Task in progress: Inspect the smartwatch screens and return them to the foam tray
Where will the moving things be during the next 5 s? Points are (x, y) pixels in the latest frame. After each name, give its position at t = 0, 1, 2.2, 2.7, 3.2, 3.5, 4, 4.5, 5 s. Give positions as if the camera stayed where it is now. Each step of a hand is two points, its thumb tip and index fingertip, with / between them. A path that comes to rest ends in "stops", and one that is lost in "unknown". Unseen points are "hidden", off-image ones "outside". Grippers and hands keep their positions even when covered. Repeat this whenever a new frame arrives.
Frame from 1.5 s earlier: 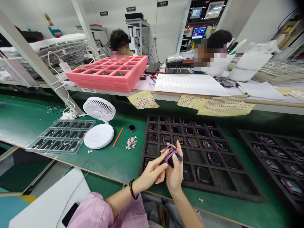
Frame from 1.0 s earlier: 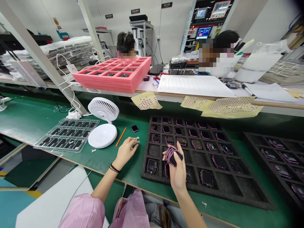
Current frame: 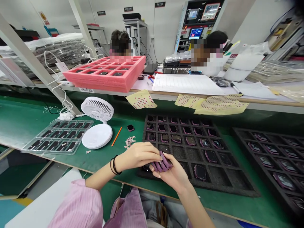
stack of purple smartwatches: (161, 164) (159, 174) (168, 145) (168, 143) (174, 139) (172, 142) stops
left hand: (156, 161)/(163, 162) (162, 173)/(160, 164) (174, 152)/(172, 139) (170, 149)/(168, 137) (162, 136)/(161, 133) (160, 135)/(159, 133) (159, 135)/(159, 133) (159, 134)/(160, 131) (158, 133)/(160, 130)
right hand: (161, 153)/(156, 157) (159, 163)/(149, 174) (171, 145)/(167, 135) (166, 142)/(164, 138) (170, 138)/(168, 134) (167, 141)/(165, 136) stops

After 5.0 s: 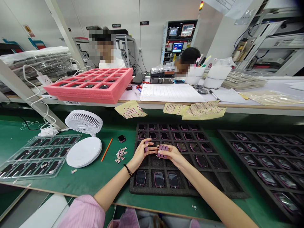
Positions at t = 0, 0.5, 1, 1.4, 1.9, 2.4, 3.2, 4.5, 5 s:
stack of purple smartwatches: (163, 151) (163, 151) (163, 151) (164, 152) (165, 157) (166, 159) (168, 161) hidden hidden
purple smartwatch: (146, 148) (146, 148) (146, 148) (145, 151) hidden hidden (143, 159) stops
left hand: (149, 144)/(151, 140) (149, 144)/(151, 140) (149, 143)/(151, 139) (147, 152)/(148, 142) (146, 163)/(147, 150) (146, 161)/(146, 148) (175, 172)/(174, 153) (179, 163)/(176, 162) (204, 165)/(206, 158)
right hand: (159, 152)/(157, 146) (159, 152)/(157, 146) (159, 152)/(157, 147) (159, 152)/(158, 146) (160, 160)/(158, 150) (161, 163)/(158, 153) (183, 152)/(176, 148) (212, 176)/(206, 165) (267, 224)/(254, 209)

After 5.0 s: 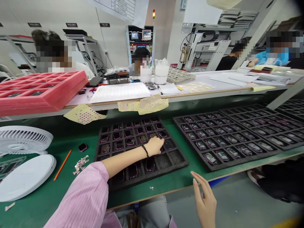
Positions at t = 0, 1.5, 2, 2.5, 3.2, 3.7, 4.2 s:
stack of purple smartwatches: hidden (152, 166) (138, 173) (129, 170) (114, 166) stops
left hand: (160, 152)/(161, 145) (150, 171)/(155, 165) (135, 177)/(138, 172) (129, 175)/(133, 164) (84, 164)/(86, 164) (92, 162)/(95, 162) (105, 164)/(108, 165)
right hand: (194, 181)/(190, 174) (187, 181)/(183, 176) (168, 176)/(163, 172) (132, 170)/(133, 156) (115, 160)/(112, 156) (116, 159)/(112, 155) (114, 162)/(114, 153)

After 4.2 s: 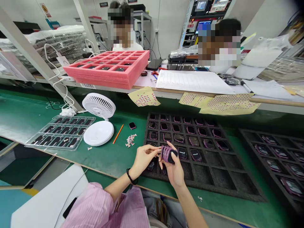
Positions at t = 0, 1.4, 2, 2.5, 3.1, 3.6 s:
left hand: (161, 150)/(160, 150) (129, 142)/(129, 142) (158, 152)/(160, 147) (154, 152)/(156, 148) (156, 159)/(161, 149) (138, 146)/(139, 142)
right hand: (171, 152)/(168, 142) (169, 155)/(164, 145) (168, 156)/(167, 144) (166, 161)/(168, 146) (166, 159)/(168, 146) unknown

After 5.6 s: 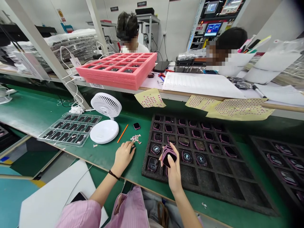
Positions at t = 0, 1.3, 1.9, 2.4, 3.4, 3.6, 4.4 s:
stack of purple smartwatches: (169, 156) (159, 178) (173, 158) (172, 165) (185, 162) stops
left hand: (134, 147)/(134, 145) (161, 177)/(161, 172) (167, 161)/(179, 151) (176, 172)/(182, 157) (165, 151)/(168, 145) stops
right hand: (170, 156)/(171, 144) (159, 167)/(152, 183) (166, 157)/(176, 141) (172, 164)/(167, 154) (178, 165)/(178, 154) (178, 165)/(178, 155) (176, 165)/(178, 156)

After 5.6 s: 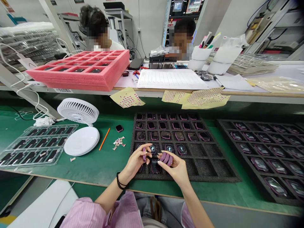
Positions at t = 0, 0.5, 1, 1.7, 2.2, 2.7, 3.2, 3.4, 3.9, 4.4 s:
stack of purple smartwatches: (166, 159) (166, 159) (167, 159) (201, 155) (220, 152) (220, 154) (211, 161) (211, 162) hidden hidden
purple smartwatch: (144, 155) (144, 155) (144, 154) (169, 150) (194, 143) hidden hidden hidden hidden hidden
left hand: (147, 153)/(152, 145) (147, 153)/(152, 145) (147, 152)/(152, 145) (172, 154)/(177, 146) (196, 150)/(200, 143) (218, 165)/(227, 144) (214, 173)/(215, 158) (216, 173)/(212, 159) (230, 178)/(229, 165) (156, 170)/(162, 164)
right hand: (158, 162)/(160, 152) (158, 162)/(161, 152) (162, 159)/(165, 150) (191, 155)/(197, 146) (211, 151)/(215, 144) (220, 151)/(209, 145) (225, 140)/(212, 140) (210, 141)/(206, 139) (237, 158)/(228, 148) (184, 167)/(178, 161)

